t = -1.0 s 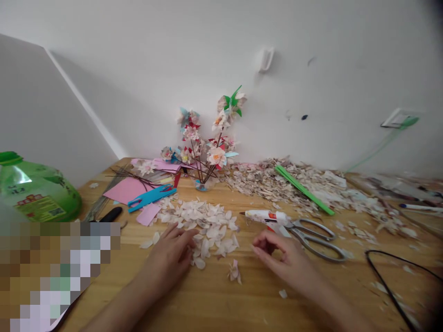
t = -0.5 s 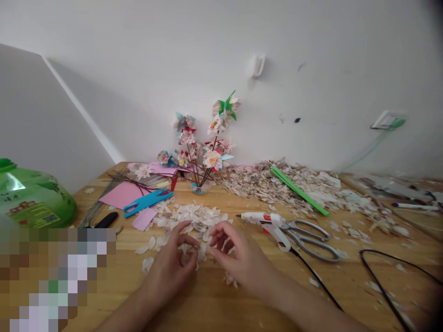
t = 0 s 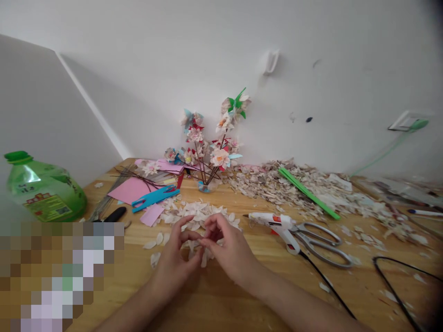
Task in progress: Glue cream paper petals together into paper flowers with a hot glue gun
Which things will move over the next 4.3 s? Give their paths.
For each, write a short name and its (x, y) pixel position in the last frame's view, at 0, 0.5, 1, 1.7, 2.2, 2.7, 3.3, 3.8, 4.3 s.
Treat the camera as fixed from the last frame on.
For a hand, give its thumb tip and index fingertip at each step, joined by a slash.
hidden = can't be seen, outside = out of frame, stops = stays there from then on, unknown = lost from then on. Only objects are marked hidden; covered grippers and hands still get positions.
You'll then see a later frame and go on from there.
white hot glue gun: (275, 222) (275, 222) (275, 222) (275, 222) (275, 222) (273, 223) (266, 253) stops
cream paper petal: (203, 242) (201, 224) (196, 225) (200, 232) (209, 242) (214, 242) (212, 245) stops
left hand: (202, 245)/(193, 217) (194, 234)/(184, 216) (183, 218)/(183, 215) (196, 230)/(186, 216) (203, 236)/(192, 223) (213, 241)/(201, 226) (210, 238)/(197, 225) stops
right hand: (204, 240)/(204, 229) (204, 217)/(216, 216) (200, 215)/(213, 216) (200, 219)/(209, 219) (300, 262)/(316, 268) (268, 231)/(269, 232) (250, 263)/(255, 269) stops

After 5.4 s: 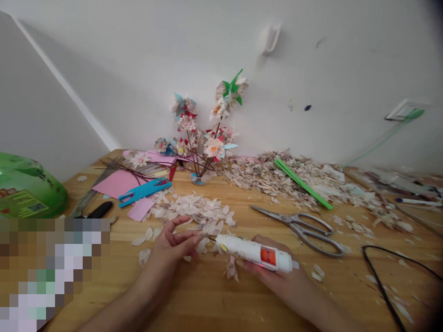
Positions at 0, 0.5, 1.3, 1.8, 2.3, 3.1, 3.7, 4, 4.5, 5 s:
white hot glue gun: (258, 253) (273, 228) (267, 213) stops
small cream paper flower with pink stem: (232, 268) (232, 268) (232, 268) (236, 256) (239, 246) (231, 249) (232, 262) (231, 264) (230, 263) (233, 253)
cream paper petal: (204, 242) (202, 242) (201, 238) (203, 239) (211, 245) (220, 254) (223, 262) (223, 265) hidden hidden
left hand: (203, 235)/(188, 218) (200, 235)/(193, 218) (198, 234)/(190, 217) (200, 233)/(190, 217) (209, 242)/(195, 224) (217, 253)/(207, 236) (224, 261)/(206, 231) (225, 264)/(205, 227) (227, 263)/(205, 227) (206, 255)/(206, 227)
right hand: (241, 259)/(253, 268) (257, 233)/(255, 227) (265, 235)/(276, 205) (242, 255)/(233, 224) (238, 250)/(246, 219) (231, 254)/(240, 227) (241, 262)/(246, 239) (241, 262)/(245, 240) (239, 262)/(241, 239) (241, 255)/(243, 234)

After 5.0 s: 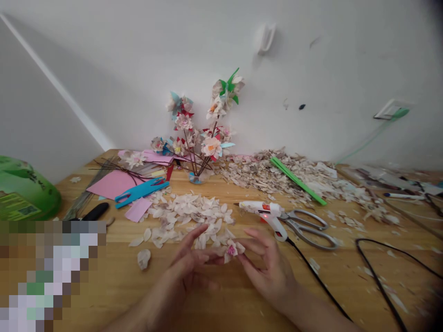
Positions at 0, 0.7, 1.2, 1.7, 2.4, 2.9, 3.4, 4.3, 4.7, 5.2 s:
small cream paper flower with pink stem: (233, 250) (230, 246) (229, 244) (225, 251) (224, 251) (232, 255) (229, 265) (228, 265) (232, 258) (236, 274)
left hand: (206, 253)/(205, 226) (199, 262)/(209, 233) (204, 272)/(205, 224) (223, 258)/(193, 217) (222, 258)/(188, 214) (191, 225)/(180, 215) (213, 295)/(226, 257) (211, 273)/(207, 228) (170, 213)/(159, 201) (163, 206)/(155, 204)
right hand: (240, 252)/(242, 231) (239, 247)/(238, 224) (239, 247)/(239, 223) (235, 257)/(229, 226) (237, 255)/(230, 229) (244, 248)/(235, 227) (241, 262)/(232, 247) (241, 261)/(232, 254) (243, 249)/(234, 233) (245, 265)/(224, 239)

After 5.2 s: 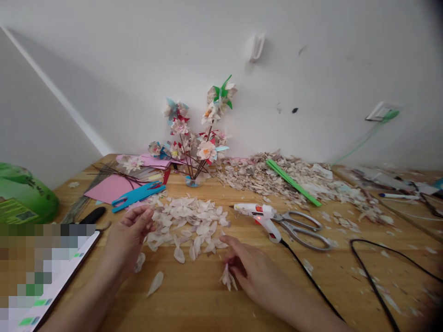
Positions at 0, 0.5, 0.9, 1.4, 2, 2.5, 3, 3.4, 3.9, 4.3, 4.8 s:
small cream paper flower with pink stem: (228, 276) (235, 285) (220, 291) stops
left hand: (157, 209)/(150, 208) (169, 221)/(164, 210) (168, 214)/(164, 210) (180, 229)/(176, 215) (184, 257)/(194, 219) (176, 257)/(196, 217) (175, 246)/(191, 214) (182, 278)/(203, 223) (186, 281)/(203, 223) (177, 271)/(198, 218) (181, 225)/(177, 214)
right hand: (238, 267)/(218, 241) (246, 273)/(229, 245) (245, 232)/(227, 241) (230, 231)/(228, 235) (208, 228)/(202, 234) (212, 224)/(204, 231) (255, 224)/(248, 228) (224, 237)/(217, 241) (222, 236)/(212, 238) (244, 229)/(236, 231) (294, 266)/(297, 262)

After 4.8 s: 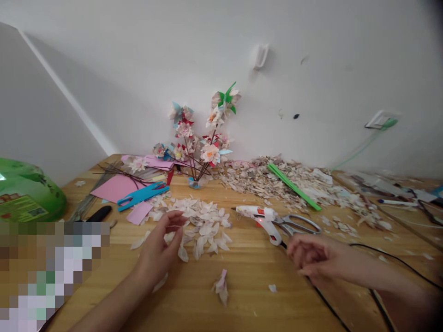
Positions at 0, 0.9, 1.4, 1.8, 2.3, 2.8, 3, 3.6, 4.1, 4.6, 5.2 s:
small cream paper flower with pink stem: (222, 287) (222, 287) (222, 287) (222, 287) (222, 259) (237, 262) stops
cream paper petal: hidden hidden hidden hidden hidden hidden hidden (197, 237) (210, 267) (210, 248) (205, 242)
left hand: (186, 225)/(182, 214) (138, 198)/(179, 203) (130, 195)/(165, 196) (80, 202)/(109, 181) (178, 235)/(188, 220) (186, 235)/(195, 222) (184, 237)/(195, 221) (191, 235)/(197, 222) (210, 262)/(214, 242) (208, 246)/(203, 232) (204, 239)/(195, 228)
right hand: (294, 267)/(297, 264) (254, 228)/(261, 234) (253, 226)/(254, 205) (193, 240)/(190, 250) (223, 274)/(202, 227) (242, 238)/(243, 250) (256, 237)/(238, 239) (237, 227)/(233, 230) (216, 267)/(217, 242) (216, 249)/(220, 239) (266, 244)/(264, 249)

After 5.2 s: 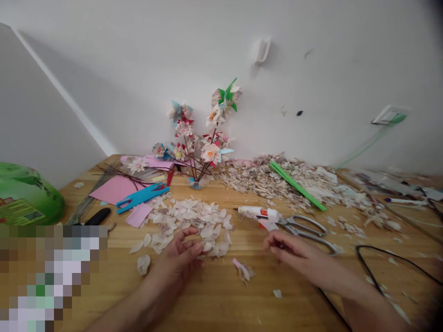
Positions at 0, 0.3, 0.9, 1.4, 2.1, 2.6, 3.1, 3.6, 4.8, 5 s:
white hot glue gun: (262, 215) (262, 215) (267, 219) (263, 248) (262, 246) (261, 248) (261, 249) (263, 247) (267, 224) (268, 224)
left hand: (205, 244)/(197, 231) (202, 242)/(196, 229) (205, 243)/(194, 228) (202, 238)/(190, 224) stops
right hand: (271, 248)/(268, 253) (277, 235)/(279, 228) (252, 229)/(248, 225) (247, 261)/(244, 255) (246, 259)/(240, 252) (245, 260)/(240, 254) (245, 263)/(241, 254) (247, 258)/(244, 253) (259, 234)/(255, 226) (283, 224)/(284, 206)

